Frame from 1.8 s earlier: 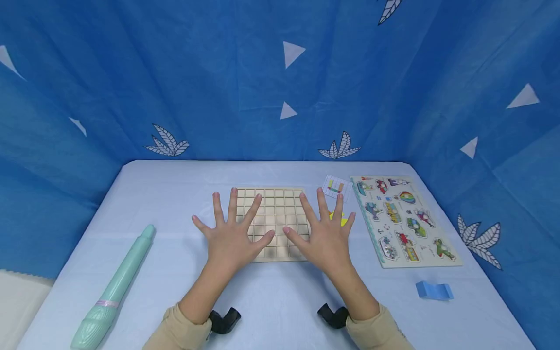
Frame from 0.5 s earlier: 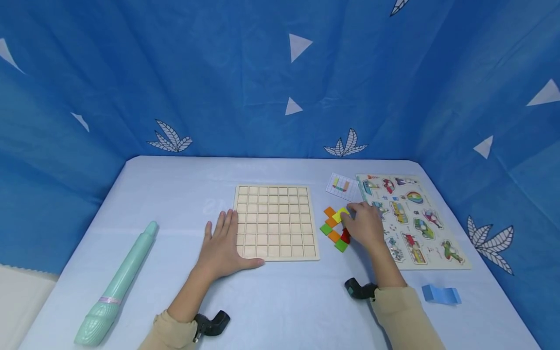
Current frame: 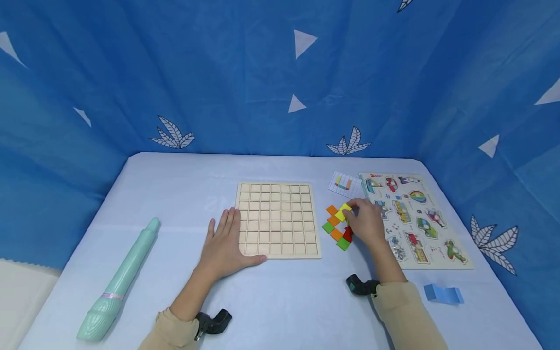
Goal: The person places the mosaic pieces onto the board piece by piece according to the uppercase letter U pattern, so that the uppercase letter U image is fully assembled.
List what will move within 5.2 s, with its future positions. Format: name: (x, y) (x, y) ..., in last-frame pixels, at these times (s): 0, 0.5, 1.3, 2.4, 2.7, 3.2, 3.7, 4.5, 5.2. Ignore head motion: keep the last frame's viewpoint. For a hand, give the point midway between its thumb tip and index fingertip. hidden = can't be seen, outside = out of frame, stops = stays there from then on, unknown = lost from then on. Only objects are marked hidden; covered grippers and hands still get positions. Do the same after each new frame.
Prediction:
yellow square mosaic tile: (347, 208) (344, 204) (301, 191) (258, 193) stops
right hand: (346, 210) (344, 205) (302, 191) (256, 192) (254, 192) (252, 194) (252, 195) (258, 192) (308, 195)

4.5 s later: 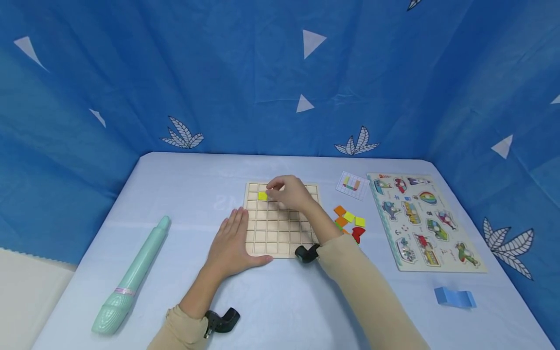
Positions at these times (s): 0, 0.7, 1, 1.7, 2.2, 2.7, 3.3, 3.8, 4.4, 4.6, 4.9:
yellow square mosaic tile: (349, 216) (349, 216) (349, 216) (349, 216) (349, 216) (349, 216) (348, 215) (349, 214) (352, 212) (349, 208) (331, 203)
right hand: (265, 192) (315, 194) (344, 198) (360, 206) (356, 209) (352, 211) (350, 215) (349, 216) (350, 214) (348, 209) (330, 203)

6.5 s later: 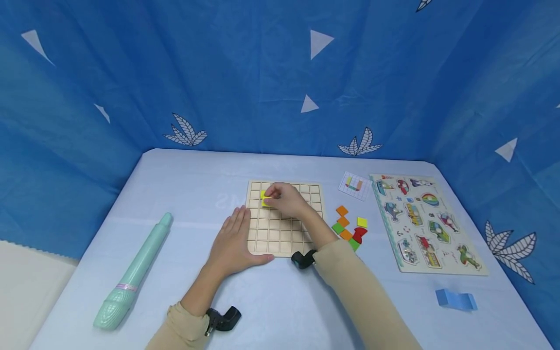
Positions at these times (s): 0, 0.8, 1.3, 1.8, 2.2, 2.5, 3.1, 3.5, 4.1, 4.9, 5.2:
right hand: (263, 199) (262, 202) (261, 202) (269, 201) (291, 201) (307, 205) (345, 214) (359, 214) (363, 216) (361, 221) (362, 223)

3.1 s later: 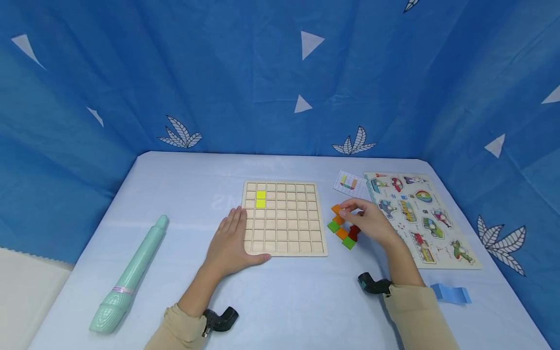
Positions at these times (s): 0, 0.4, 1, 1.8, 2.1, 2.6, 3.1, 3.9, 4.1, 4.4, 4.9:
yellow square mosaic tile: (357, 220) (357, 220) (357, 220) (357, 219) (358, 218) (355, 215) (324, 209) (273, 209) (264, 210) (261, 211) (260, 212)
right hand: (340, 212) (354, 212) (358, 214) (356, 219) (358, 220) (354, 216) (323, 209) (270, 208) (262, 209) (258, 210) (257, 212)

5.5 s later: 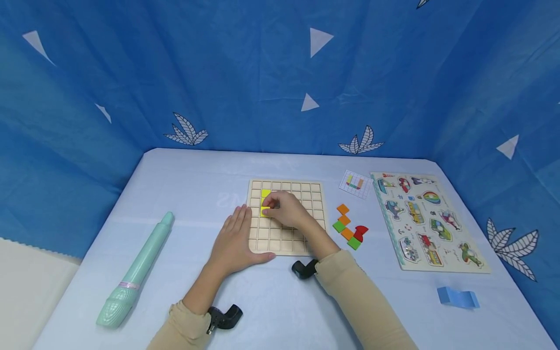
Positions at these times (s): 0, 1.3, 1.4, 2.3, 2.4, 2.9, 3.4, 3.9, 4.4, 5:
right hand: (261, 211) (261, 212) (261, 212) (299, 207) (306, 208) (344, 210) (359, 216) (361, 223) stops

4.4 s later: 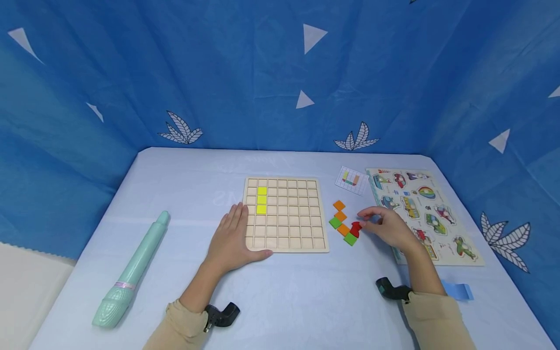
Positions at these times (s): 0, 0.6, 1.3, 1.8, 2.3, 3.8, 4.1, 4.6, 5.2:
red quarter-circle mosaic tile: (356, 225) (357, 223) (358, 221) (359, 221) (360, 221) (334, 208) (322, 207) (307, 208) (296, 208)
right hand: (360, 222) (359, 222) (359, 222) (357, 225) (358, 225) (327, 213) (316, 210) (301, 214) (294, 213)

